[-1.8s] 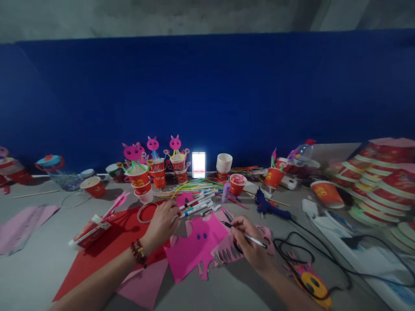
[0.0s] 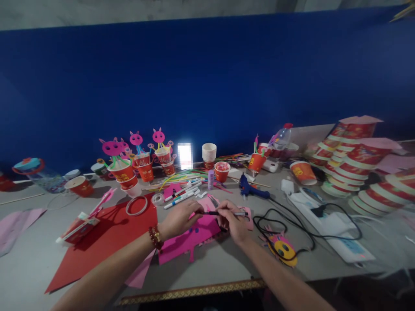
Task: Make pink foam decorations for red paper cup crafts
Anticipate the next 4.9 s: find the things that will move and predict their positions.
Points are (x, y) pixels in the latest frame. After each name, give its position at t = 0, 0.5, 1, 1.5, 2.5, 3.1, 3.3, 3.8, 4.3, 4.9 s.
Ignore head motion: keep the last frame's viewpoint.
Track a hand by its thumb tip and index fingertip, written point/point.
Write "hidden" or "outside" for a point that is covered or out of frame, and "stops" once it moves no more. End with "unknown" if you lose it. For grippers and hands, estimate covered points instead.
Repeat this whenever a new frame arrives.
bright pink foam sheet with blue eyes: (191, 238) (191, 238) (191, 238) (191, 237) (190, 231) (175, 234) (170, 236) (170, 236) (170, 236) (183, 230)
clear pen with black grip: (224, 214) (224, 216) (200, 195) (197, 196) (197, 196) (197, 196) (196, 197) (193, 201) (208, 210) (219, 231)
small black pen cap: (202, 213) (207, 216) hidden hidden hidden hidden hidden (175, 205) (177, 223) (183, 258)
left hand: (201, 213)/(204, 213) (205, 216)/(208, 216) (193, 196)/(195, 197) (191, 248)/(200, 219) (189, 236)/(195, 215) (179, 219)/(181, 223) (173, 211)/(173, 217) (173, 209)/(173, 210) (176, 225)/(175, 232) (180, 258)/(182, 255)
right hand: (219, 209)/(220, 214) (218, 206)/(212, 209) (208, 214)/(206, 216) (209, 228)/(202, 222) (207, 228)/(203, 223) (197, 200)/(195, 200) (197, 195)/(195, 198) (185, 204)/(185, 203) (176, 211)/(180, 222) (190, 226)/(192, 226)

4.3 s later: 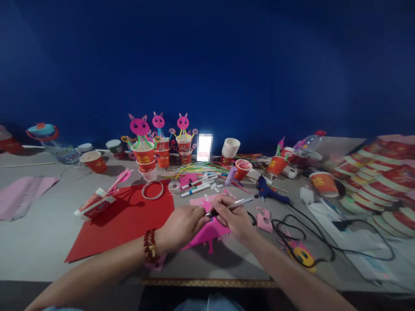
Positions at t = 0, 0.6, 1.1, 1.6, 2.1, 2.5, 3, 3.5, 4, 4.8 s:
bright pink foam sheet with blue eyes: (206, 232) (203, 222) stops
clear pen with black grip: (230, 206) (235, 227) (238, 235) stops
small black pen cap: (207, 216) (205, 249) stops
left hand: (209, 218)/(203, 224) (202, 249)/(202, 246) (203, 253)/(203, 244) stops
right hand: (213, 205)/(213, 216) (214, 220)/(215, 220) (218, 219)/(221, 226) stops

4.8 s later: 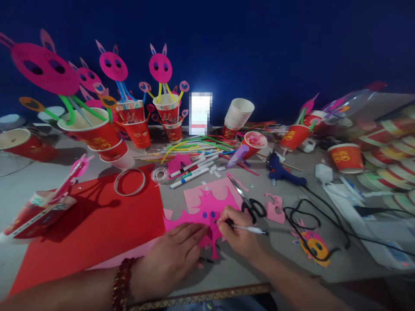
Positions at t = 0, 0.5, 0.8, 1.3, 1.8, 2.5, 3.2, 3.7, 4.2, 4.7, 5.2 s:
bright pink foam sheet with blue eyes: (204, 221) (204, 221) (204, 221) (204, 221) (204, 221) (204, 221) (204, 221) (205, 229) (207, 241) (208, 244) (217, 260)
clear pen with black grip: (243, 227) (244, 227) (243, 227) (243, 227) (245, 224) (250, 232) (248, 238) (208, 179) (205, 177) stops
white marker with black tip: (196, 175) (196, 175) (196, 175) (196, 175) (196, 175) (196, 175) (196, 175) (196, 175) (196, 174) (206, 178) outside
small black pen cap: (206, 261) (206, 261) (206, 261) (206, 261) (206, 261) (202, 234) (232, 256) hidden hidden hidden hidden
left hand: (204, 264)/(201, 247) (204, 264)/(201, 248) (204, 263)/(202, 247) (204, 262)/(202, 248) (204, 263)/(203, 247) (198, 234)/(201, 236) (228, 253)/(223, 261) (203, 194)/(202, 197) (184, 174)/(183, 170) (182, 191)/(184, 189) outside
right hand: (222, 219)/(224, 229) (223, 218)/(226, 228) (222, 218)/(225, 228) (223, 218)/(227, 228) (223, 216)/(226, 224) (238, 237)/(237, 239) (259, 241)/(232, 243) (252, 226)/(236, 240) (252, 234)/(245, 248) (245, 227)/(240, 232) outside

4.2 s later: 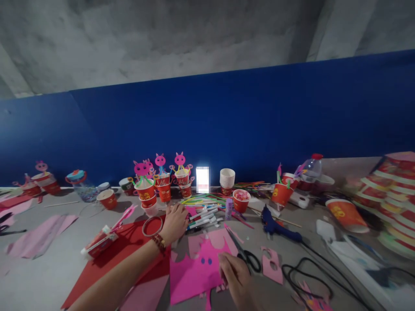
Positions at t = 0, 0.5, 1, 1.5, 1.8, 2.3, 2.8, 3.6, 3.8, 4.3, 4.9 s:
bright pink foam sheet with blue eyes: (197, 272) (195, 270) (195, 266) (198, 269) (200, 262) (200, 258) stops
white marker with black tip: (199, 223) (201, 222) outside (239, 263) (225, 254) (228, 258) stops
left hand: (188, 220)/(188, 217) (183, 226)/(185, 226) (199, 310)/outside (192, 293)/(197, 287) (196, 289)/(199, 286) (195, 295)/(202, 285) (194, 293)/(199, 289) (195, 292)/(200, 287) stops
right hand: (220, 255)/(223, 279) (217, 251)/(219, 263) (211, 307)/outside (222, 253)/(223, 254) (211, 246)/(212, 249) (212, 250)/(213, 257) stops

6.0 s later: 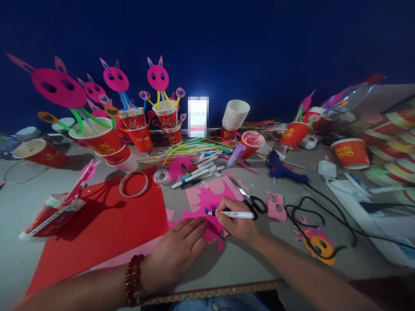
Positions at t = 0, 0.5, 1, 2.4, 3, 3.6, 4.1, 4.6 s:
white marker with black tip: (233, 214) (233, 213) (233, 213) (233, 214) (234, 213) (235, 213) (239, 209) (247, 208)
right hand: (220, 212)/(222, 218) (220, 210)/(224, 217) (219, 210)/(223, 218) (220, 210)/(222, 218) (221, 209)/(224, 216) (221, 209)/(224, 216) (224, 204)/(224, 209) (231, 204)/(233, 213)

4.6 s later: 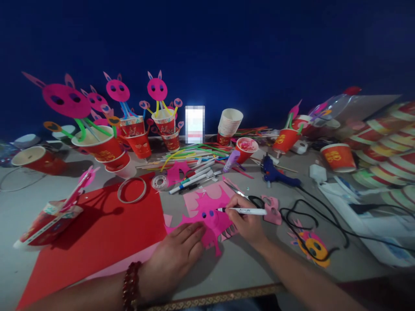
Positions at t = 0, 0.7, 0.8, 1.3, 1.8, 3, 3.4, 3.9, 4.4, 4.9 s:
white marker with black tip: (243, 211) (237, 215) stops

